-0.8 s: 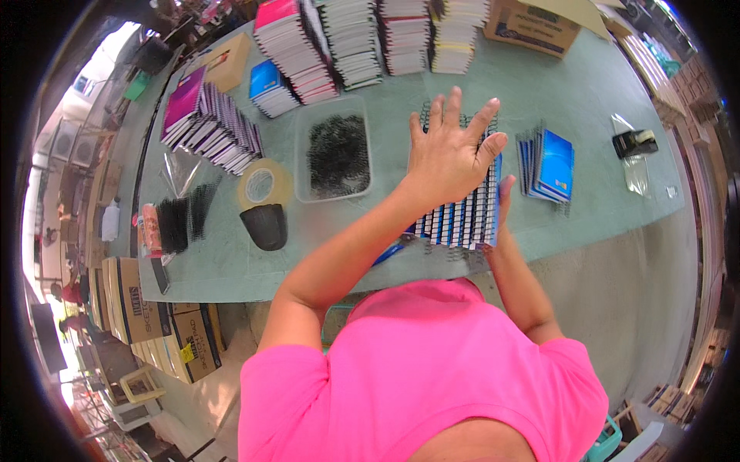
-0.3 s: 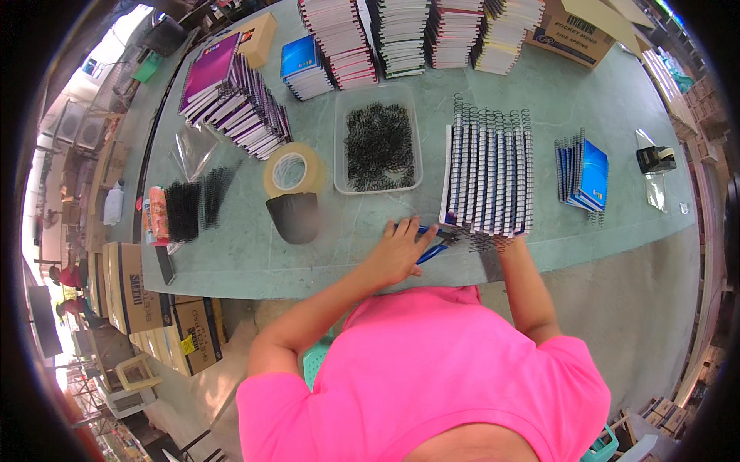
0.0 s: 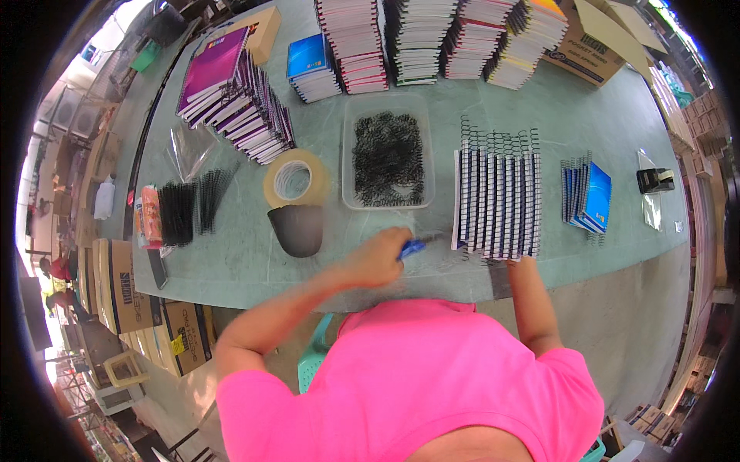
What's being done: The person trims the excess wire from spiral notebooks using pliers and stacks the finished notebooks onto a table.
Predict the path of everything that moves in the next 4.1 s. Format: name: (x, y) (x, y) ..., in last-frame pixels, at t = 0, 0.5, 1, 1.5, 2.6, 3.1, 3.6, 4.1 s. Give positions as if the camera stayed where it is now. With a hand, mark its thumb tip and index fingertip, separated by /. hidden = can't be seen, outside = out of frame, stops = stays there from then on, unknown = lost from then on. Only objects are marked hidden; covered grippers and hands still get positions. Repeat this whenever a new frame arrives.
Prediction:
blue-handled cutting pliers: (414, 246) (384, 148) (377, 152) (373, 156) (382, 150) (388, 147) (397, 149) (398, 150)
bundle of blue spiral notebooks: (497, 203) (478, 199) (471, 198) (466, 192) stops
left hand: (404, 260)/(407, 240) (372, 163)/(379, 136) (364, 170)/(374, 141) (368, 168)/(361, 151) (365, 168)/(373, 141) (366, 164)/(375, 139) (375, 165)/(384, 141) (378, 160)/(386, 141)
right hand: (535, 198)/(505, 181) (518, 169)/(483, 164) (511, 169)/(475, 166) (507, 159)/(471, 158) (510, 154)/(474, 152) (507, 156)/(473, 154) stops

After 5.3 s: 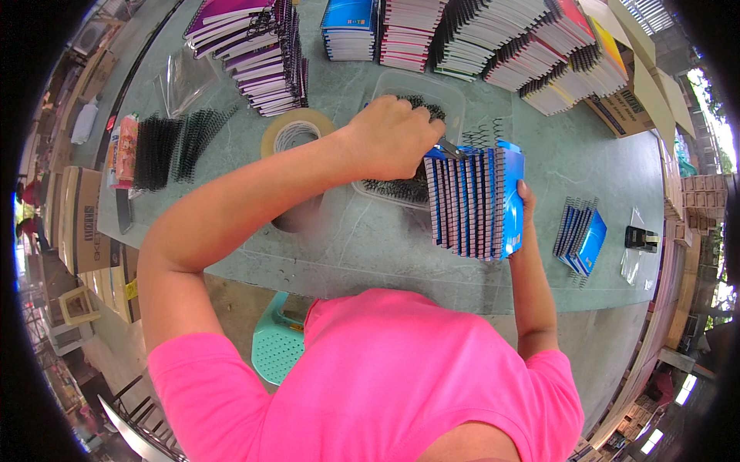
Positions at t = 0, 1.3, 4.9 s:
blue-handled cutting pliers: (438, 147) (440, 138) (433, 212)
left hand: (408, 156)/(420, 134) (411, 153)/(421, 129) (457, 190)/(444, 205)

